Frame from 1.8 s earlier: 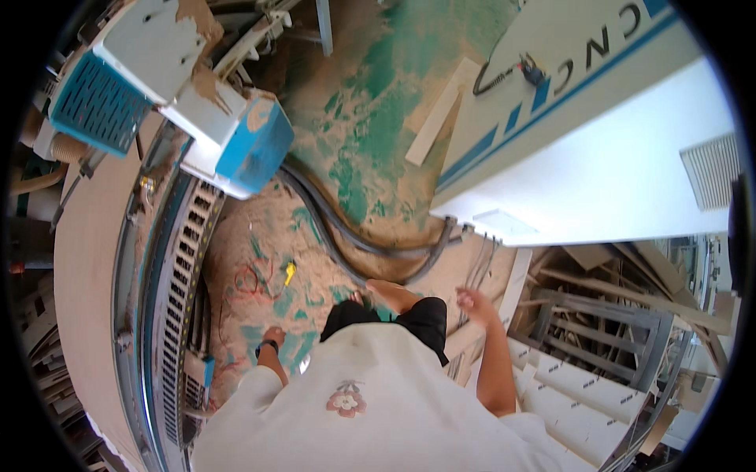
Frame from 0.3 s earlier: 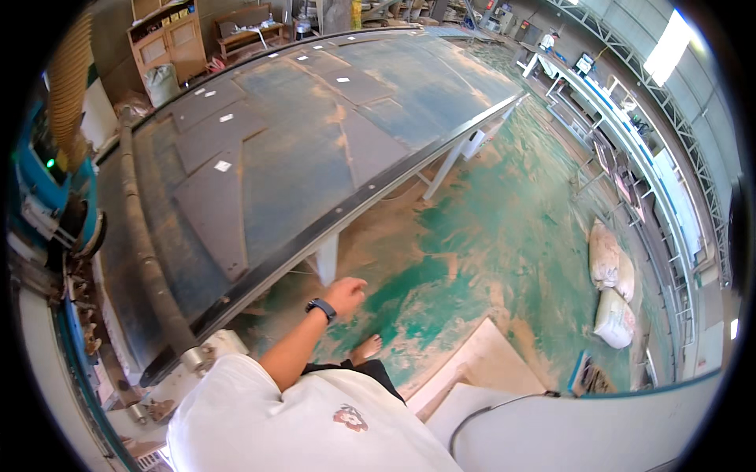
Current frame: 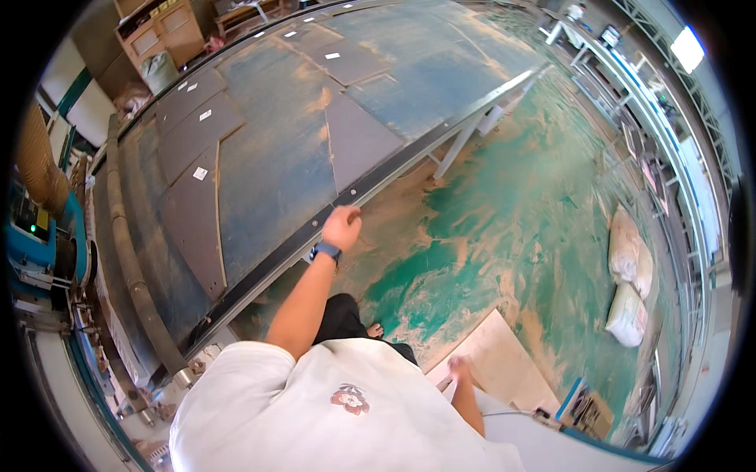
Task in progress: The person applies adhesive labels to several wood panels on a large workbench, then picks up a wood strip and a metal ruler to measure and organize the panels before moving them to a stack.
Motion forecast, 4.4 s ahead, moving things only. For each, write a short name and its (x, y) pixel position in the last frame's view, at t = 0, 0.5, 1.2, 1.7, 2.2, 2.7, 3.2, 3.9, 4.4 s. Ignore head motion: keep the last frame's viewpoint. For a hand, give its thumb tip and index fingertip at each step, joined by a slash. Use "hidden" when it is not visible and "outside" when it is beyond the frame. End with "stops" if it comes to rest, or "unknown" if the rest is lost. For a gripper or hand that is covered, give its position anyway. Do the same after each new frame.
dark triangular wood offcut: (358, 140) (368, 129) (377, 121) (511, 374) outside outside outside outside hidden
left hand: (358, 220)/(358, 211) (362, 125)/(334, 118) (372, 89)/(353, 67) (503, 366)/(547, 371) outside outside outside outside outside
right hand: (450, 361)/(452, 360) (476, 267)/(477, 265) (447, 294)/(450, 293) (459, 362)/(471, 359) (367, 471)/outside outside outside outside unknown

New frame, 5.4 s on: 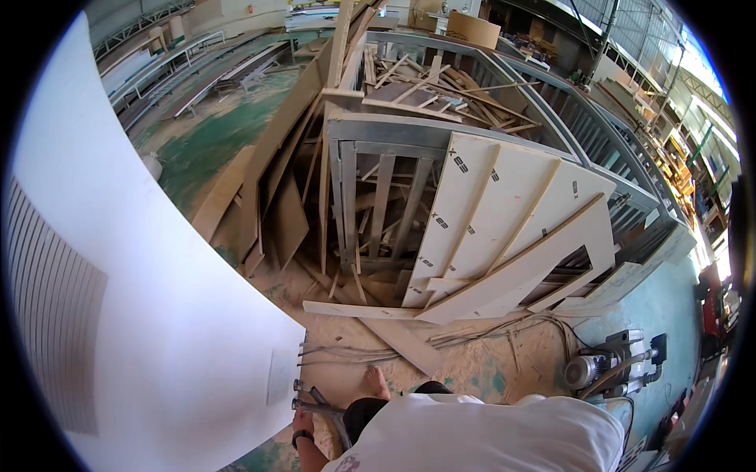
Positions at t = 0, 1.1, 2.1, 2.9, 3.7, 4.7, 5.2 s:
left hand: (309, 413)/(303, 408) outside outside (115, 471)/(116, 471) (63, 398)/(63, 397) (37, 336)/(37, 335) unknown
right hand: (478, 393)/(478, 390) (462, 435)/(459, 432) (244, 447)/(245, 442) (119, 415)/(120, 413) (87, 354)/(90, 353) (68, 307)/(70, 306) (48, 300)/(49, 300)

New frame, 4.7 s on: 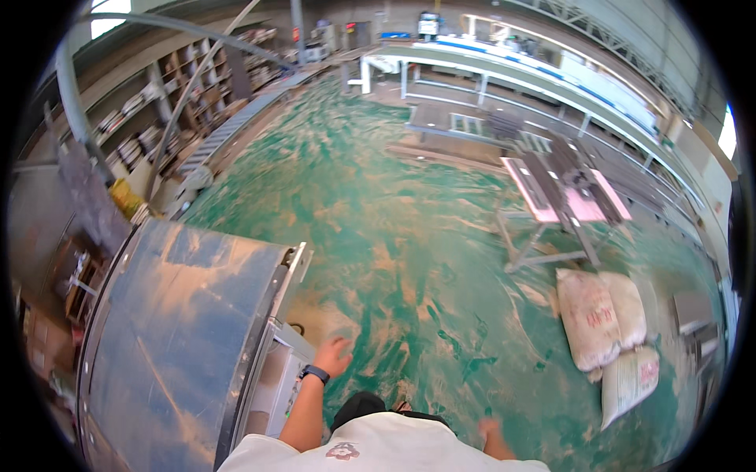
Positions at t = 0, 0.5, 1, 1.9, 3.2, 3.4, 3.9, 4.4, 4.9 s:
short dark wood strip with white label: hidden (125, 267) (125, 267) (125, 267) (139, 253) (129, 253) (129, 253) (112, 282) (94, 326)
left hand: (350, 356)/(348, 342) (301, 266)/(294, 258) (330, 186)/(327, 180) (245, 176)/(239, 175) (147, 244)/(150, 253) (135, 248)/(140, 255) (141, 253)/(149, 253) (125, 286)/(131, 286) (106, 325)/(110, 325)
right hand: (478, 428)/(480, 428) (452, 278)/(451, 275) (447, 259)/(449, 262) (333, 169)/(334, 172) (220, 167)/(221, 166) (200, 178)/(201, 177) (127, 200)/(126, 202) (124, 231)/(124, 233) (97, 276)/(98, 275)

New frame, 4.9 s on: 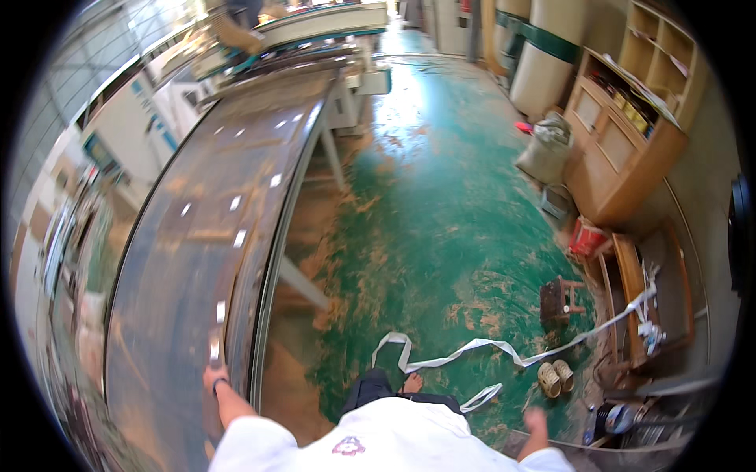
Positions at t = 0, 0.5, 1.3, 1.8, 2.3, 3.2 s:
short dark wood strip with white label: (216, 352) (228, 282) hidden hidden hidden hidden
left hand: (225, 367)/(212, 369) (311, 251)/(305, 242) (383, 169)/(379, 175) (401, 109)/(398, 110) (416, 85)/(413, 88) (416, 49)/(415, 50)
right hand: (526, 412)/(528, 413) (484, 265)/(487, 263) (474, 159)/(475, 162) (477, 124)/(479, 127) (481, 108)/(483, 112) (466, 79)/(466, 82)

